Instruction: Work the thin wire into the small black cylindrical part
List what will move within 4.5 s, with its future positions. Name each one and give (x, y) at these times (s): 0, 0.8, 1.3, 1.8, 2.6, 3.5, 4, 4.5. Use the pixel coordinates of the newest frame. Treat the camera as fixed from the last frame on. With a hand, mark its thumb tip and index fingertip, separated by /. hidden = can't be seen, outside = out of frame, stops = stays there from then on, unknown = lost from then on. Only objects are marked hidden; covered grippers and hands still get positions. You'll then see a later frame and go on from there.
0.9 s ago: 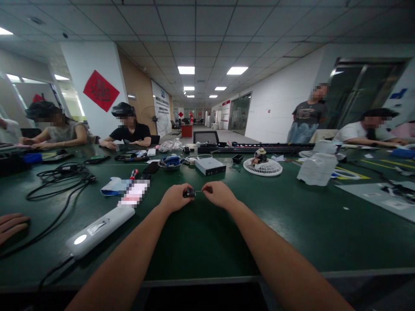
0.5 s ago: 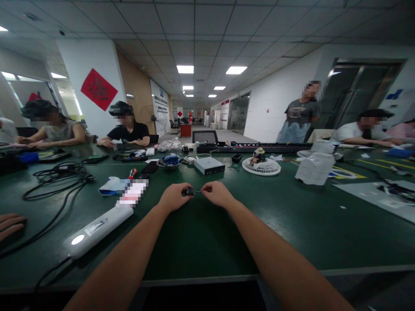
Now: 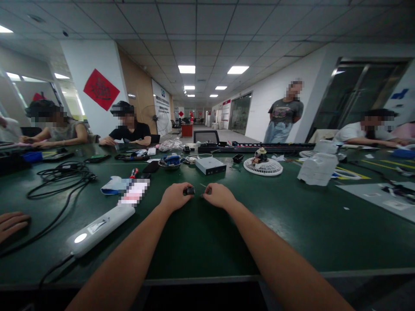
thin metal wire tool: (203, 185) (198, 191) (212, 183) (207, 185) (202, 183) (203, 184) (202, 186) (200, 186)
right hand: (203, 195)/(205, 194) (203, 198)/(199, 195) (207, 186)/(215, 192) (208, 189)/(210, 191) (200, 194)/(199, 192) (200, 195)/(201, 195) (198, 195)/(201, 197) (203, 189)/(202, 187)

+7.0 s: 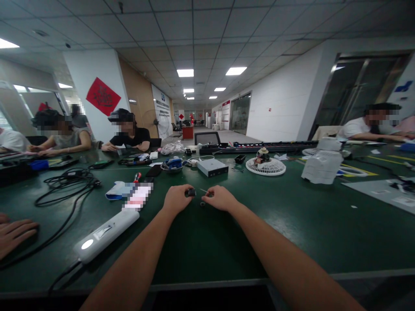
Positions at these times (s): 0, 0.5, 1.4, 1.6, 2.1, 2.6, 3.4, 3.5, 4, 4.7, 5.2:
left hand: (192, 195)/(194, 190) (194, 198)/(195, 191) (199, 203)/(201, 195) (199, 203)/(202, 196) (196, 201)/(197, 193) (196, 202)/(198, 194) (198, 202)/(200, 195) (197, 202)/(199, 195) (197, 201)/(200, 194) (196, 199)/(199, 191) (193, 196)/(194, 190)

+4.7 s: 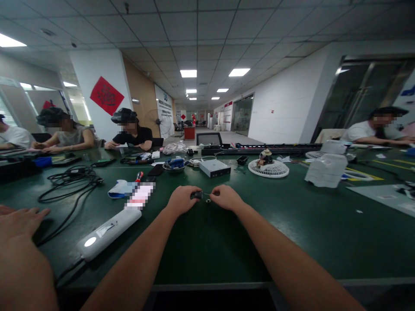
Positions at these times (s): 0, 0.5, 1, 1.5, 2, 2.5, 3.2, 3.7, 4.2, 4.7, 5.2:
thin metal wire tool: (207, 194) (205, 191) (207, 185) (205, 189) (205, 189) (203, 193) (204, 197) (208, 194) (206, 186) (205, 188) (206, 191)

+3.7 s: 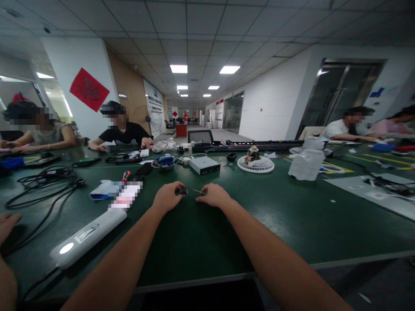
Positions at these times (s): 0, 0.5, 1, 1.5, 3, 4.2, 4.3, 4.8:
thin metal wire tool: (197, 192) (195, 183) (194, 186) (195, 189) (194, 193) (194, 191) (192, 192) (195, 190)
left hand: (183, 195)/(185, 189) (188, 197)/(189, 190) (191, 201)/(193, 194) (189, 199)/(191, 192) (185, 198)/(189, 192) (184, 195)/(187, 189) (184, 195)/(187, 188) (188, 197)/(191, 190)

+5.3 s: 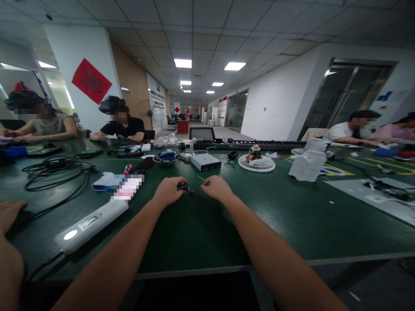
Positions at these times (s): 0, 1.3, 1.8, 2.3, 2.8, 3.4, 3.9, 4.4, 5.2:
thin metal wire tool: (201, 179) (198, 179) (198, 178) (201, 178) (193, 185) (193, 189) (200, 184) (194, 182) (193, 184)
right hand: (201, 188)/(202, 189) (194, 190)/(192, 186) (194, 188)/(194, 185) (191, 189)/(193, 187) (200, 188)/(194, 186) (199, 191)/(194, 189) (202, 191)/(203, 191) (194, 191)/(195, 190) (193, 191)/(194, 188)

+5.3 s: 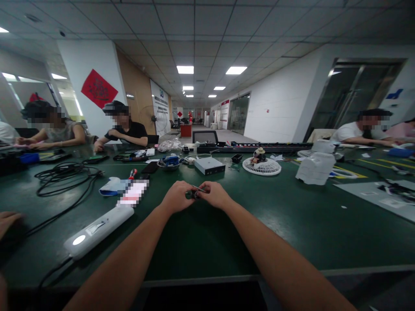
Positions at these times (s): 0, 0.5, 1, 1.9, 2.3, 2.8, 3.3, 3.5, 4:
right hand: (197, 194)/(199, 192) (197, 197)/(199, 195) (206, 190)/(202, 187) (206, 195)/(201, 195) (203, 202)/(208, 200) (202, 194)/(199, 192) (200, 195)/(202, 193) (199, 197)/(202, 196) (196, 196)/(201, 200)

